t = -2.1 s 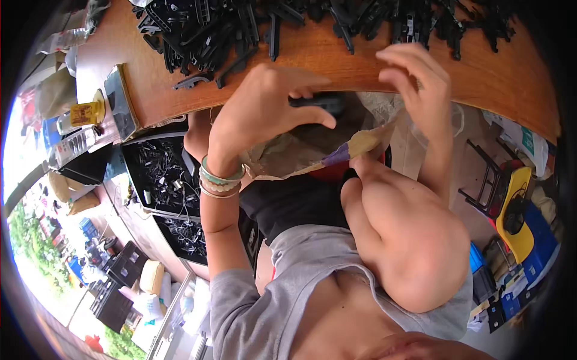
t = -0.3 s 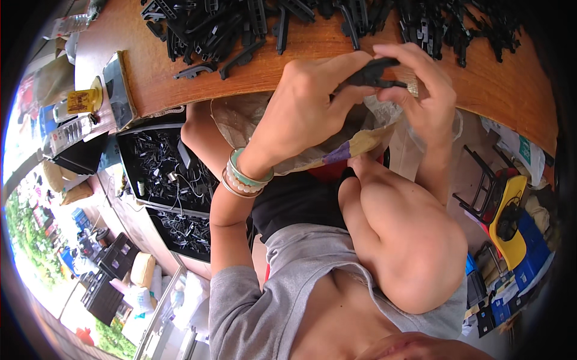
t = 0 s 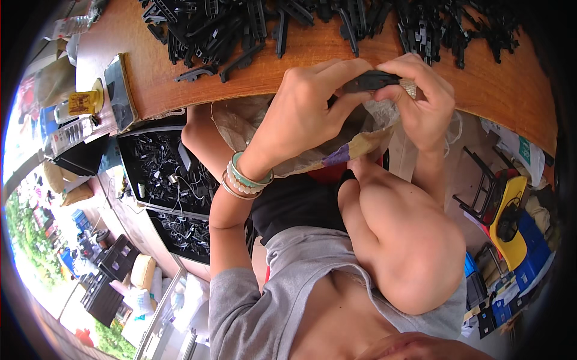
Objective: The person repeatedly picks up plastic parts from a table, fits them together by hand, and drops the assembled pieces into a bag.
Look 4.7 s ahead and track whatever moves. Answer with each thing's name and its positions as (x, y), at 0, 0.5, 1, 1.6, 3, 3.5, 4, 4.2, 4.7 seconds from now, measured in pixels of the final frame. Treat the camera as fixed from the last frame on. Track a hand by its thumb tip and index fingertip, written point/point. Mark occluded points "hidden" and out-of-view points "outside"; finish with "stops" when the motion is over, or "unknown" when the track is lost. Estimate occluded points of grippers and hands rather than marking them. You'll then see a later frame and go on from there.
black plastic housing: (348, 31) (352, 35) (365, 34) (362, 58) hidden hidden hidden hidden hidden
thin black plastic lever: hidden hidden (402, 39) (382, 68) hidden hidden hidden hidden hidden
black plastic housing: hidden hidden hidden hidden (363, 28) (387, 56) (384, 67) (378, 68) (376, 82)
thin black plastic lever: hidden hidden hidden hidden (395, 50) (409, 73) (406, 81) (399, 82) (397, 83)
left hand: (362, 95)/(368, 67) (340, 44)/(355, 28) (347, 45)/(348, 37) (366, 81)/(366, 48) (367, 21)/(359, 8) (378, 60)/(380, 48) (383, 89)/(384, 58) (372, 89)/(378, 59) (367, 96)/(375, 69)
right hand: (373, 90)/(379, 65) (386, 27)/(382, 13) (396, 31)/(400, 23) (373, 74)/(381, 58) (385, 51)/(395, 43) (400, 74)/(404, 61) (394, 82)/(401, 70) (388, 73)/(401, 50) (379, 89)/(387, 69)

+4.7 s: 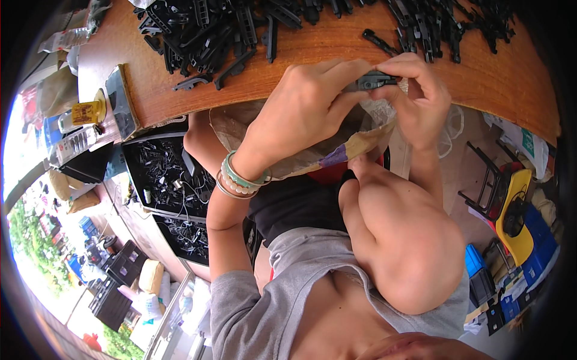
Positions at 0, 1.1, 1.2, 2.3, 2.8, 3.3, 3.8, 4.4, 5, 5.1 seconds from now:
thin black plastic lever: (380, 42) (413, 65) (411, 66) hidden hidden hidden hidden hidden hidden hidden
black plastic housing: (270, 39) (270, 39) (270, 39) (270, 39) (274, 37) (302, 86) (310, 102) (322, 99) (329, 104) (324, 107)
thin black plastic lever: hidden hidden hidden hidden (333, 56) (344, 57) (328, 103) (348, 103) (355, 98) (349, 101)
left hand: (358, 96)/(365, 69) (381, 60)/(380, 50) (383, 66)/(381, 51) (324, 75)/(312, 55) (278, 40)/(266, 38) (289, 84)/(297, 77) (304, 89)/(313, 78) (328, 114)/(324, 81) (334, 118)/(331, 90) (334, 125)/(326, 94)
right hand: (370, 89)/(377, 67) (399, 64)/(400, 53) (398, 65)/(400, 53) (430, 44)/(435, 33) (353, 56)/(358, 44) (345, 65)/(341, 45) (339, 103)/(328, 89) (344, 102)/(346, 80) (349, 101)/(346, 81) (345, 102)/(340, 82)

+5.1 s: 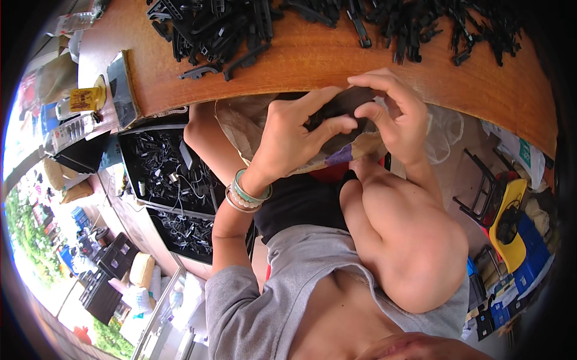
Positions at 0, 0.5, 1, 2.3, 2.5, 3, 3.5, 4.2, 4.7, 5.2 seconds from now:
black plastic housing: (246, 59) (266, 56) (344, 68) (350, 96) (349, 100) (345, 98) hidden hidden hidden hidden
thin black plastic lever: (361, 30) (359, 23) (369, 75) (373, 95) (374, 97) (369, 94) hidden hidden hidden hidden
black plastic housing: hidden hidden hidden hidden hidden hidden hidden (256, 4) (279, 18) (368, 69)
left hand: (346, 123)/(340, 93) (259, 65)/(255, 61) (334, 74)/(338, 61) (343, 109)/(348, 82) (345, 110)/(350, 85) (343, 110)/(343, 84) (198, 22)/(181, 8) (271, 21)/(256, 11) (281, 14)/(272, 11) (351, 57)/(361, 53)
right hand: (358, 102)/(357, 82) (355, 28)/(360, 11) (367, 74)/(365, 64) (359, 100)/(363, 80) (358, 106)/(363, 84) (358, 102)/(356, 82) (406, 49)/(408, 37) (412, 54)/(413, 47) (424, 50)/(429, 41) (438, 69)/(443, 58)

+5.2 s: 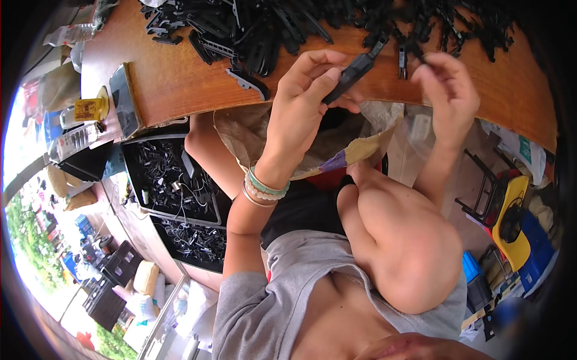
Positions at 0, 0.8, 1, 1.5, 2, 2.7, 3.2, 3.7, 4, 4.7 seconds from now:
black plastic housing: (352, 76) (361, 100) (361, 102) (358, 101) hidden hidden hidden hidden hidden hidden
thin black plastic lever: (422, 59) (382, 108) (382, 106) (379, 101) hidden hidden hidden hidden hidden hidden
black plastic housing: (248, 82) (248, 82) (248, 82) (248, 82) (243, 86) (337, 102) (339, 97) (343, 109) (330, 126) hidden
thin black plastic lever: (403, 61) (403, 61) (403, 61) (403, 61) (398, 55) (351, 111) (353, 104) (363, 108) hidden hidden
left hand: (334, 65)/(344, 60) (351, 115)/(358, 86) (352, 116)/(359, 88) (352, 117)/(358, 89) (270, 89)/(253, 92) (326, 104)/(328, 93) (344, 119)/(336, 82) (342, 124)/(342, 93) (326, 136)/(326, 108) (274, 63)/(263, 58)
right hand: (423, 69)/(426, 58) (378, 104)/(375, 80) (382, 103)/(376, 82) (373, 106)/(372, 82) (393, 60)/(404, 56) (353, 114)/(349, 103) (359, 101)/(355, 92) (361, 110)/(355, 89) (354, 111)/(351, 92) (399, 59)/(406, 57)

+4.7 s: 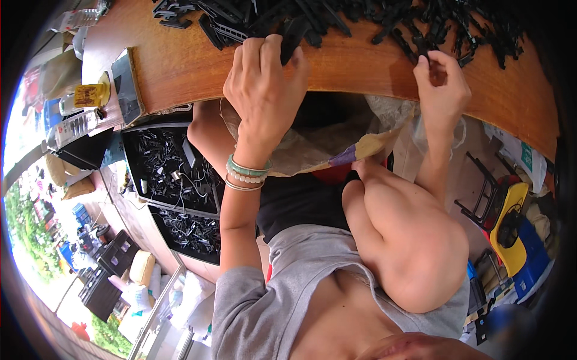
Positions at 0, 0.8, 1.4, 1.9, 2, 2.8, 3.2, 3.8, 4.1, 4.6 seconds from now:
black plastic housing: (290, 43) (359, 89) hidden hidden hidden hidden hidden hidden hidden hidden
thin black plastic lever: (424, 52) (387, 95) hidden hidden hidden hidden hidden hidden hidden hidden
black plastic housing: hidden (275, 44) (275, 44) (300, 54) (308, 81) (350, 81) (359, 85) (367, 95) (361, 94) (362, 97)
thin black plastic lever: hidden (400, 43) (400, 43) (406, 55) (407, 53) (374, 103) (376, 94) (382, 102) (380, 101) (382, 97)
left hand: (289, 52)/(279, 46) (356, 101)/(362, 75) (345, 109)/(345, 84) (292, 60)/(286, 57) (302, 64)/(296, 60) (350, 78)/(355, 77) (360, 106)/(356, 74) (354, 111)/(363, 78) (354, 109)/(362, 78) (353, 110)/(359, 84)
right hand: (416, 58)/(422, 57) (381, 87)/(386, 61) (378, 98)/(385, 73) (408, 64)/(410, 51) (409, 69)/(408, 53) (373, 102)/(371, 94) (375, 92)/(378, 80) (370, 105)/(372, 77) (368, 102)/(371, 78) (367, 104)/(372, 83)

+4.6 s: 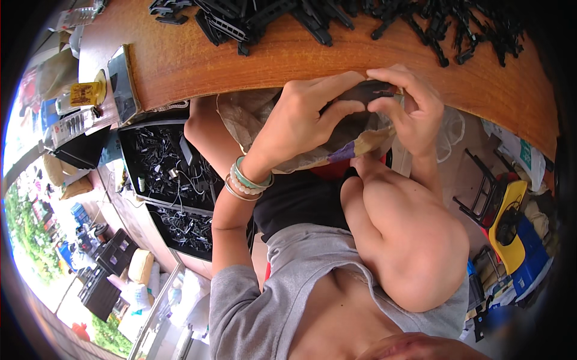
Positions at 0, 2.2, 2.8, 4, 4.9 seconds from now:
black plastic housing: hidden hidden hidden (349, 59) (360, 65)
thin black plastic lever: hidden hidden hidden (413, 40) (387, 76)
left hand: (353, 105)/(360, 78) (360, 107)/(358, 77) (365, 109)/(364, 79) (345, 59)/(332, 50) (366, 78)/(366, 57)
right hand: (367, 99)/(373, 77) (370, 95)/(377, 82) (372, 98)/(380, 76) (402, 46)/(405, 23) (378, 81)/(380, 67)

